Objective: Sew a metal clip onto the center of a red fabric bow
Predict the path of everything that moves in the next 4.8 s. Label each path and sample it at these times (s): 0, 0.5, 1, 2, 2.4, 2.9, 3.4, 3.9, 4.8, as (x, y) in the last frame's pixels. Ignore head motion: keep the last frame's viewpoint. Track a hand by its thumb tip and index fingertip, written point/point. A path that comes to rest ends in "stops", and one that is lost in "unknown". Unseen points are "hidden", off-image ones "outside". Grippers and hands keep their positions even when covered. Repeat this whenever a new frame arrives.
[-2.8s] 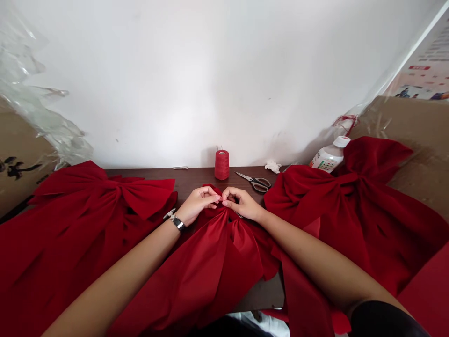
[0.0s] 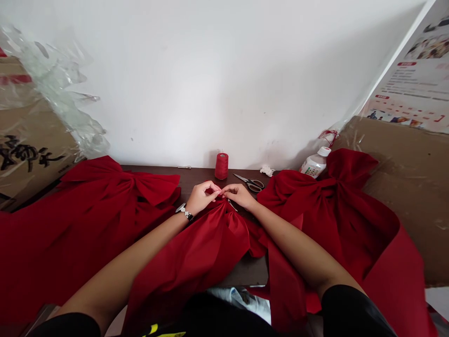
right hand: (222, 194)/(221, 195) (221, 196)/(219, 195) (220, 196)/(220, 196) (221, 198)/(220, 196) (220, 196)/(220, 196) (221, 193)/(223, 193) (227, 186)/(227, 188) stops

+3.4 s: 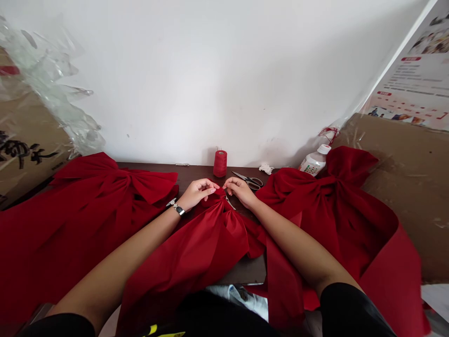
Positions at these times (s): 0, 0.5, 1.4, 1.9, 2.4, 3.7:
left hand: (216, 189)/(213, 192) (221, 195)/(218, 193) (221, 192)/(221, 196) stops

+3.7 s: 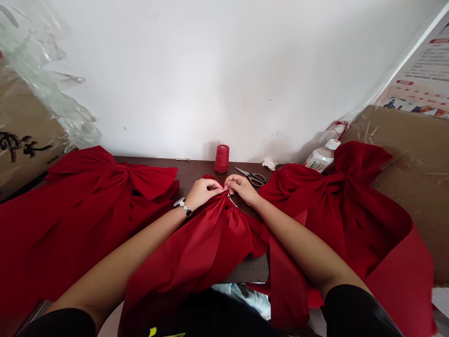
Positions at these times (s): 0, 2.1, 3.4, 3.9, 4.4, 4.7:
red fabric bow: (211, 235) (211, 234) (216, 222) (211, 223) (218, 226) (220, 226)

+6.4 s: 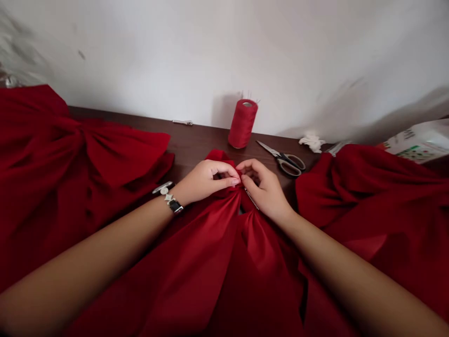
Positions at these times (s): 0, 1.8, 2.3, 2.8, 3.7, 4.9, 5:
red fabric bow: (224, 253) (217, 227) (207, 243) (211, 235) (210, 243) (211, 230) (210, 224)
metal clip: (251, 198) (241, 195) (242, 196) (242, 196) (245, 198) hidden hidden
left hand: (234, 180)/(233, 183) (229, 180)/(226, 184) (230, 181)/(229, 185) (229, 180)/(228, 184) (231, 179)/(225, 187) (236, 163)/(234, 168) (235, 158)/(233, 164)

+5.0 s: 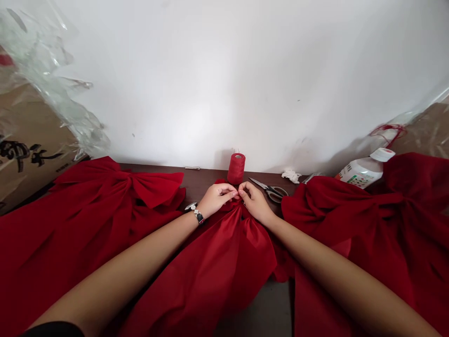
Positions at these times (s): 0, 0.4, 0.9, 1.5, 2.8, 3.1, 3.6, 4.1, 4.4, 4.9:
red fabric bow: (224, 249) (224, 246) (226, 248) (225, 252) (227, 254) (227, 254) (227, 255) (228, 253) (227, 261) (226, 261)
metal clip: hidden hidden (249, 210) (249, 214) (246, 213) (246, 213) (247, 214) (248, 211) (249, 221) (247, 223)
left hand: (240, 193)/(239, 197) (238, 192)/(236, 196) (238, 194)/(235, 196) (237, 196)/(235, 197) (234, 192)/(235, 194) (233, 192)/(235, 194) (235, 192)/(235, 194) (235, 193)/(232, 195) (234, 197)/(228, 198) (238, 207)/(231, 208)
right hand: (240, 191)/(240, 194) (239, 192)/(239, 196) (238, 193)/(237, 194) (236, 200)/(235, 200) (235, 195)/(233, 195) (235, 196)/(231, 197) (235, 198)/(235, 198) (244, 188)/(243, 191) (248, 192)/(247, 194) (238, 200)/(242, 204)

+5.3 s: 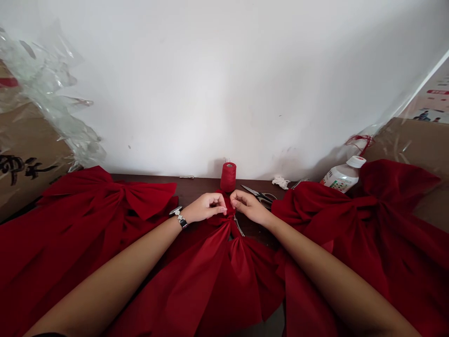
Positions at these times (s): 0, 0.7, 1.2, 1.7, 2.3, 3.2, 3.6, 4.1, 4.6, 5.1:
black-handled scissors: (262, 196) (262, 196) (262, 196) (262, 196) (262, 196) (260, 187) (253, 209) (249, 209) (262, 200) (250, 192)
left hand: (228, 209)/(224, 211) (230, 199)/(226, 192) (231, 200)/(228, 195) (231, 210)/(229, 207) (232, 203)/(228, 208) (228, 198)/(225, 204) (227, 198)/(225, 203) (227, 198)/(225, 203) (226, 196)/(224, 202) (225, 189)/(222, 195)
right hand: (229, 201)/(233, 206) (225, 210)/(226, 201) (224, 210)/(225, 210) (230, 203)/(231, 206) (247, 193)/(245, 193) (264, 196)/(265, 191) (263, 219)/(265, 209) (255, 219)/(259, 209) (265, 209)/(272, 203) (254, 206)/(255, 205)

